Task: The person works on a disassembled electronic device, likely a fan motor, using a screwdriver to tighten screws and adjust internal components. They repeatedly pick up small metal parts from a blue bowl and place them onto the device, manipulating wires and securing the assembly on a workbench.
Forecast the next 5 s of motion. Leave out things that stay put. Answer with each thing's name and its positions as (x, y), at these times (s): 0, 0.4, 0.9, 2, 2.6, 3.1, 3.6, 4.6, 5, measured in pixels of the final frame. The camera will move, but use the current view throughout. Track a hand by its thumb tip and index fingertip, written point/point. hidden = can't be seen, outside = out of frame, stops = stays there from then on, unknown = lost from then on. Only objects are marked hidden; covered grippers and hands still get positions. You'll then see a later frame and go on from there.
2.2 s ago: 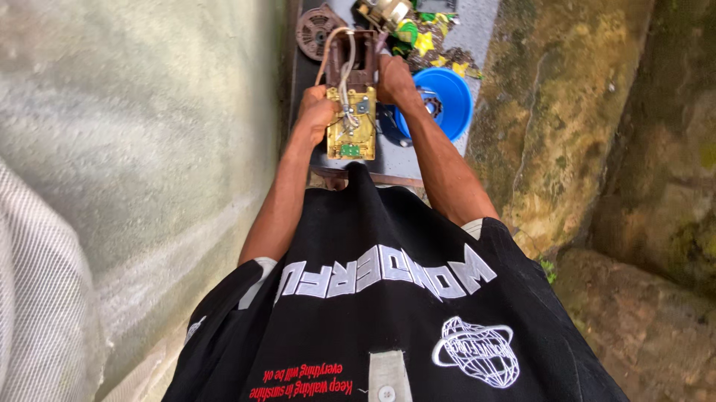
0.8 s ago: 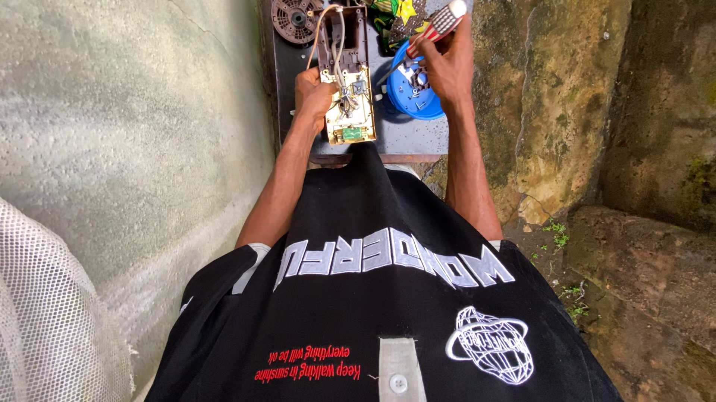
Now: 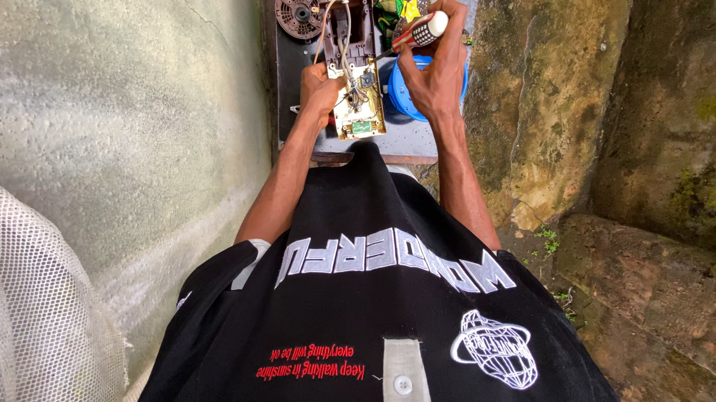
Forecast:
screwdriver with red and white flag-pattern handle: (409, 39) (406, 39) (404, 40) (402, 47) (398, 53) (391, 58) (394, 58) (392, 62) (389, 63)
right hand: (408, 37)/(429, 8) (404, 38)/(423, 8) (393, 41)/(415, 6) (405, 43)/(429, 8) (406, 34)/(423, 24) (419, 60)/(394, 51) (400, 41)/(412, 37) (395, 40)/(421, 34) (399, 43)/(421, 35)

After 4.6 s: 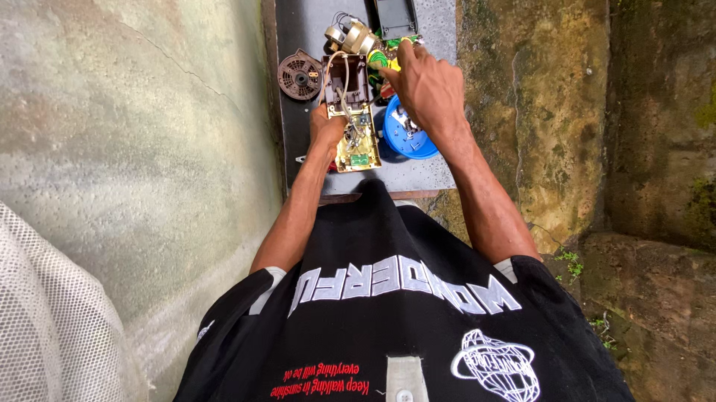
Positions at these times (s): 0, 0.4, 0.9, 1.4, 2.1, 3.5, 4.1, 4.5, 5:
left hand: (346, 117)/(348, 110) (345, 117)/(347, 108) (342, 121)/(344, 109) (345, 119)/(345, 111) (342, 120)/(343, 110) (342, 116)/(345, 107) (343, 116)/(341, 104) (342, 112)/(345, 102) (339, 111)/(337, 97)
right hand: (386, 73)/(409, 66) (390, 75)/(409, 66) (389, 79)/(409, 65) (380, 84)/(398, 64) (396, 80)/(393, 75) (389, 76)/(412, 78) (385, 67)/(407, 59) (391, 67)/(409, 74) (389, 65)/(409, 72)

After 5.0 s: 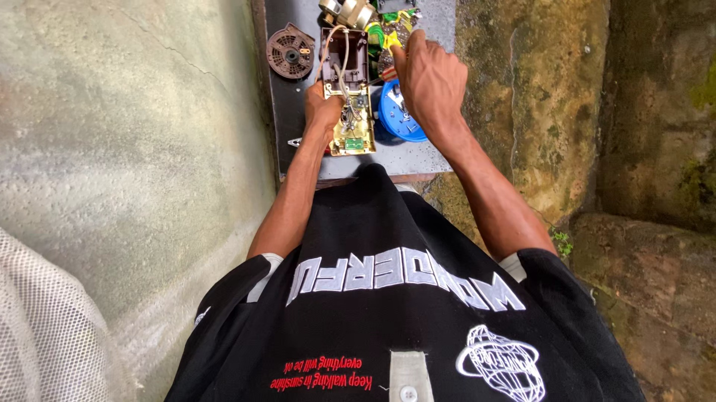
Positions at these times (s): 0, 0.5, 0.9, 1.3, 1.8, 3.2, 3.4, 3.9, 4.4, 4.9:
right hand: (396, 52)/(416, 60) (392, 64)/(413, 66) (386, 77)/(397, 60) (393, 72)/(405, 62) (398, 76)/(403, 63) (389, 84)/(398, 66) (384, 76)/(412, 69) (392, 82)/(405, 66) (394, 88)/(405, 58) (383, 84)/(404, 73)

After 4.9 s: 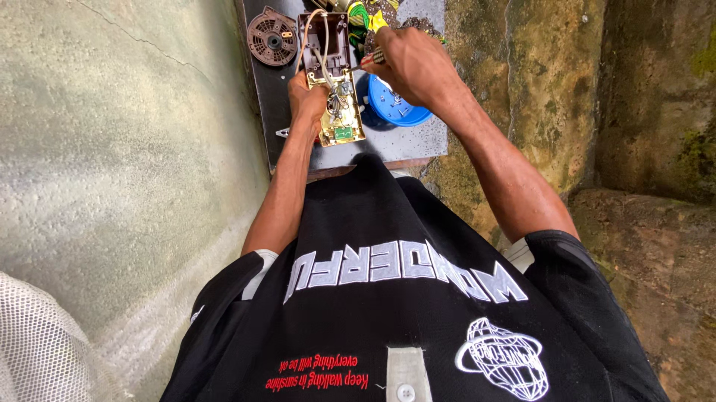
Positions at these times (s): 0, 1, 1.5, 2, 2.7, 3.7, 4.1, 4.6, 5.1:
brown appliance housing with cream circuit panel and wires: (332, 79) (332, 80) (329, 81) (329, 80) (331, 80) (286, 85) (305, 107) (327, 132) (346, 80)
screwdriver with red and white flag-pattern handle: (370, 61) (375, 75) (370, 85) (376, 80) (372, 82) hidden hidden hidden outside
left hand: (328, 85)/(329, 75) (322, 94)/(315, 68) (325, 90)/(327, 76) (323, 91)/(324, 76) (326, 87)/(326, 73) (281, 86)/(270, 69) (265, 98)/(257, 84) (317, 95)/(310, 79) (341, 87)/(339, 77)
right hand: (368, 69)/(389, 55) (382, 69)/(388, 73) (371, 94)/(373, 77) (376, 87)/(382, 82) (368, 85)/(370, 73) (325, 35)/(334, 26) (244, 58)/(252, 44) (207, 65)/(215, 46) outside

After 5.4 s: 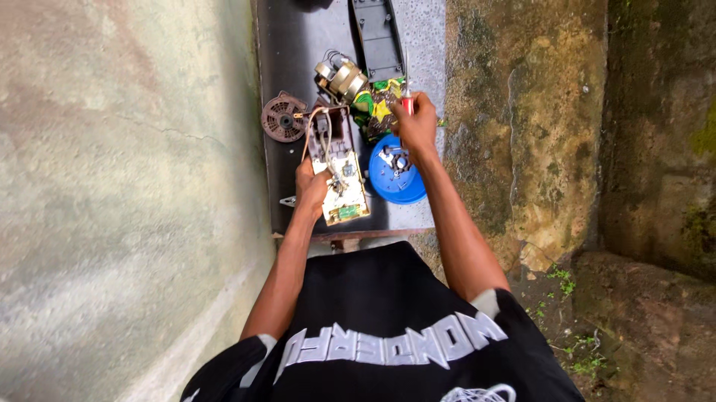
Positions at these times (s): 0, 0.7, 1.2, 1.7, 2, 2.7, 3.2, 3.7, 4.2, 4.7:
screwdriver with red and white flag-pattern handle: (407, 98) (415, 49) (419, 45) (418, 44) (416, 46) (426, 67) (371, 141) (368, 151) (382, 149) (460, 161)
black rectangular plastic cover: (377, 36) (384, 23) (389, 12) (388, 14) (384, 21) (379, 31) (379, 31) (379, 31) hidden hidden
left hand: (333, 169)/(332, 156) (336, 161)/(333, 145) (333, 162)/(330, 148) (333, 163)/(328, 149) (332, 164)/(328, 150) (329, 166)/(329, 151) (329, 162)/(326, 148) (329, 162)/(331, 156) (320, 157)/(324, 156) (318, 158)/(322, 158)
right hand: (395, 107)/(400, 104) (405, 59)/(411, 54) (408, 52)/(413, 49) (408, 51)/(410, 49) (406, 54)/(408, 51) (408, 74)/(410, 71) (355, 150)/(356, 146) (355, 157)/(354, 155) (370, 153)/(370, 150) (442, 163)/(453, 159)

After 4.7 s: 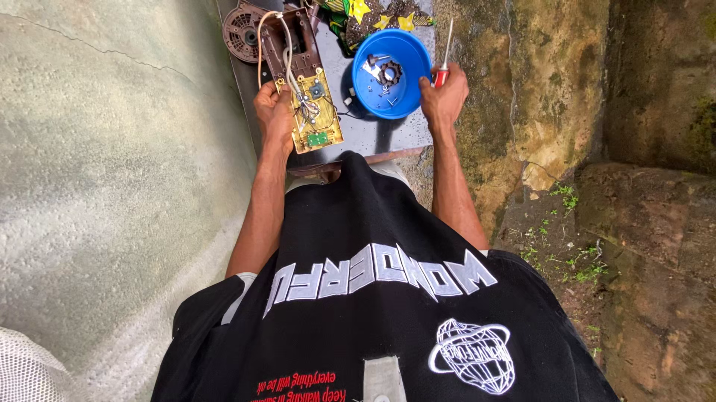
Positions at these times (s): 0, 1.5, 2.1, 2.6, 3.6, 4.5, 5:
screwdriver with red and white flag-pattern handle: (442, 71) (372, 2) (391, 19) stops
dark toothed metal ring: (389, 74) (389, 74) (389, 74) (380, 69) (362, 91) (365, 94) hidden
right hand: (423, 78)/(435, 72) (378, 9)/outside (391, 56)/(388, 43) (381, 84)/(382, 51) (370, 76)/(384, 65) (372, 90)/(375, 69) (389, 60)/(388, 56)

